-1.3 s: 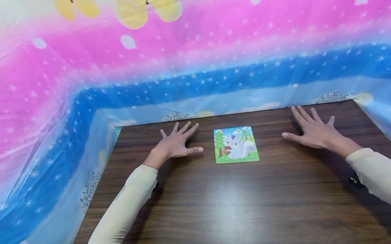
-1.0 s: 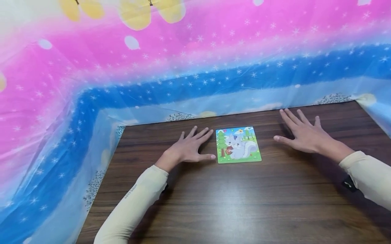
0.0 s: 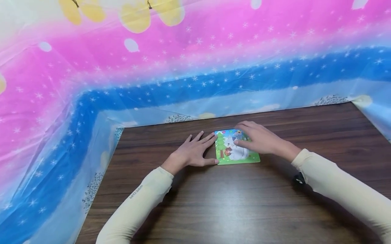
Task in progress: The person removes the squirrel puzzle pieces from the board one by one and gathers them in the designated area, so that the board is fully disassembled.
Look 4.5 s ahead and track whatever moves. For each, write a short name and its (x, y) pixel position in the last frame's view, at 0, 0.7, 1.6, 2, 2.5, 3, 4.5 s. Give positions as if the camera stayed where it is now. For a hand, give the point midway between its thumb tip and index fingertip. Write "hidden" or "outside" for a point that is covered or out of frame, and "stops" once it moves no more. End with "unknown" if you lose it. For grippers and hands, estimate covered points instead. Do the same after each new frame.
treetop and sky corner puzzle piece: (224, 138) (224, 138) (224, 138) (225, 137) (228, 134) (260, 131) hidden
right hand: (228, 135) (218, 138) (218, 138) (219, 136) (224, 133) (254, 131) (236, 132)

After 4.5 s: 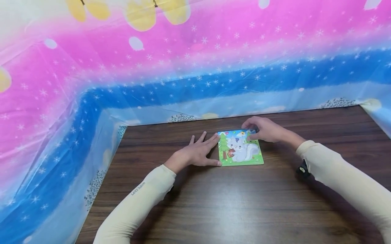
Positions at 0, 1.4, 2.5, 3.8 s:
blue sky edge puzzle piece: (239, 138) (239, 138) (239, 137) (290, 133)
right hand: (239, 133) (232, 137) (232, 136) (284, 133)

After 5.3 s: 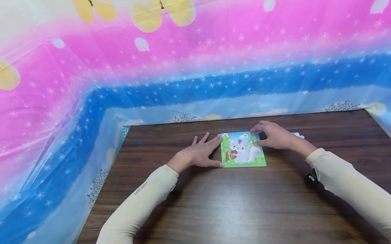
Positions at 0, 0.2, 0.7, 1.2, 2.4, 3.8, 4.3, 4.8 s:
green trees corner puzzle piece: (253, 139) (253, 139) (253, 139) (254, 138) (266, 129) (312, 137) stops
right hand: (246, 138) (245, 139) (244, 139) (244, 138) (259, 128) (301, 131) (267, 134) (233, 147)

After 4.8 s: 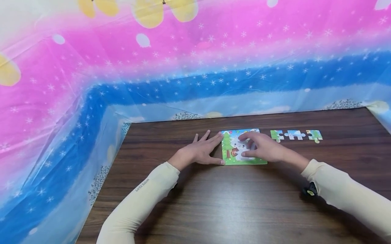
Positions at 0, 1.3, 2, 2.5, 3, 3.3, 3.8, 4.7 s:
green and white edge puzzle piece: (233, 148) (233, 148) (232, 146) (233, 146) (233, 146) (233, 145) (232, 144) (248, 141)
right hand: (235, 145) (226, 144) (225, 143) (225, 143) (225, 143) (225, 145) (226, 145) (242, 141)

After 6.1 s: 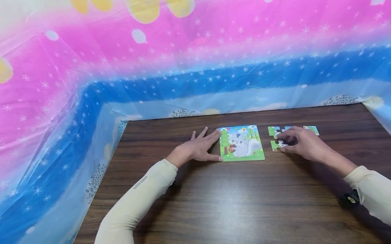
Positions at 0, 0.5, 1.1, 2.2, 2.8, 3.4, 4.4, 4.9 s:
white center puzzle piece: (243, 143) (243, 143) (243, 143) (242, 143) (241, 142) (243, 140) (298, 145) (297, 145)
right hand: (270, 142) (247, 139) (235, 141) (234, 139) (235, 139) (240, 137) (289, 142) (288, 141)

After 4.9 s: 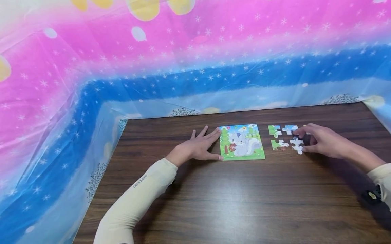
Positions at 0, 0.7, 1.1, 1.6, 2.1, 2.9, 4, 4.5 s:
squirrel tail edge puzzle piece: (253, 141) (253, 141) (253, 141) (253, 141) (253, 141) (253, 140) (315, 144) (316, 145)
right hand: (289, 140) (255, 139) (246, 140) (246, 138) (245, 138) (245, 139) (305, 141) (307, 144)

